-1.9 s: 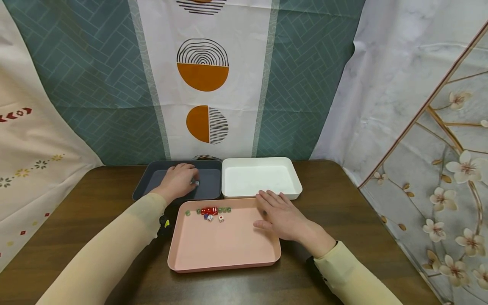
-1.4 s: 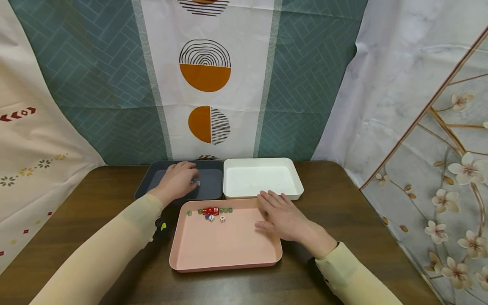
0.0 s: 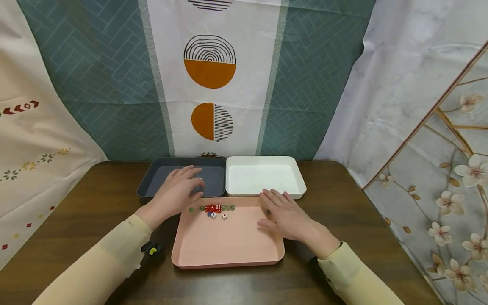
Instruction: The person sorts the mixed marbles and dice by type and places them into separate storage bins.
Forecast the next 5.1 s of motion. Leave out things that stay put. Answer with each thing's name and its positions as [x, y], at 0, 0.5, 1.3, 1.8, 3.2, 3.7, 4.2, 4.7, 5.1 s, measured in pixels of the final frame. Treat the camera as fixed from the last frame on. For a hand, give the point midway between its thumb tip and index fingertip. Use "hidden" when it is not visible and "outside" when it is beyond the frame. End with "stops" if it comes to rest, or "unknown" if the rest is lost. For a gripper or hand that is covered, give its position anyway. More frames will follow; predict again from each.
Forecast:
red die: [207, 208] [207, 208] [207, 208] [207, 208] [203, 209] [203, 207] [202, 203] [202, 196] [201, 185]
left hand: [198, 193] [201, 202] [203, 208] [205, 209] [200, 212] [201, 210] [199, 207] [197, 199] [197, 189]

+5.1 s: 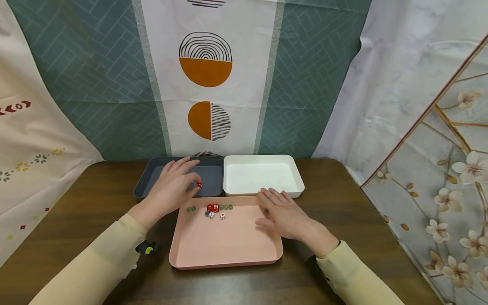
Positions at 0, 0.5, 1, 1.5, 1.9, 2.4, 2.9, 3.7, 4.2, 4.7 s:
left hand: [194, 189] [196, 182] [198, 182] [200, 183] [201, 183] [200, 182] [202, 182] [202, 195] [204, 202] [206, 207]

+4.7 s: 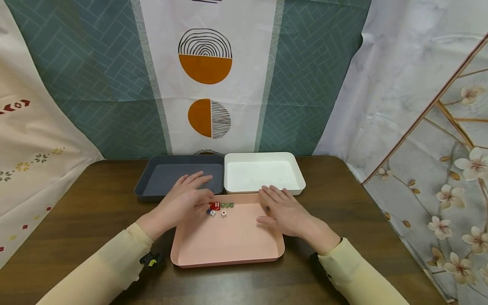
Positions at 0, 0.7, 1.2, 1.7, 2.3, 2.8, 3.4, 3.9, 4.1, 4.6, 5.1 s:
white die: [213, 213] [213, 213] [213, 213] [213, 213] [212, 215] [211, 213] [204, 201] [192, 186] [188, 184] stops
left hand: [207, 205] [211, 212] [210, 215] [209, 216] [208, 217] [208, 216] [199, 203] [189, 188] [185, 186] stops

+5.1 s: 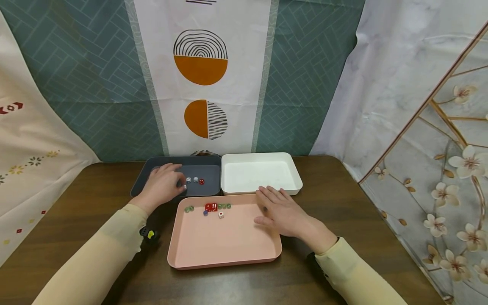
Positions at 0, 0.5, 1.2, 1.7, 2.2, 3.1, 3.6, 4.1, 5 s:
left hand: [181, 187] [181, 189] [181, 190] [181, 186] [184, 183] [200, 202] [202, 206] [204, 207] [203, 211]

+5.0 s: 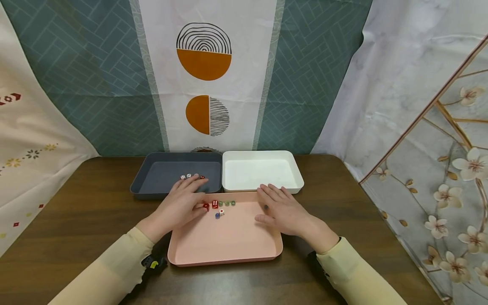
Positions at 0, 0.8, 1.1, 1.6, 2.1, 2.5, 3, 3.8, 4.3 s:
red die: [206, 207] [205, 206] [205, 206] [204, 202] [199, 190] [194, 178] [193, 179] [192, 183] [192, 183]
left hand: [204, 208] [203, 208] [202, 208] [201, 206] [196, 194] [191, 182] [190, 181] [189, 185] [189, 186]

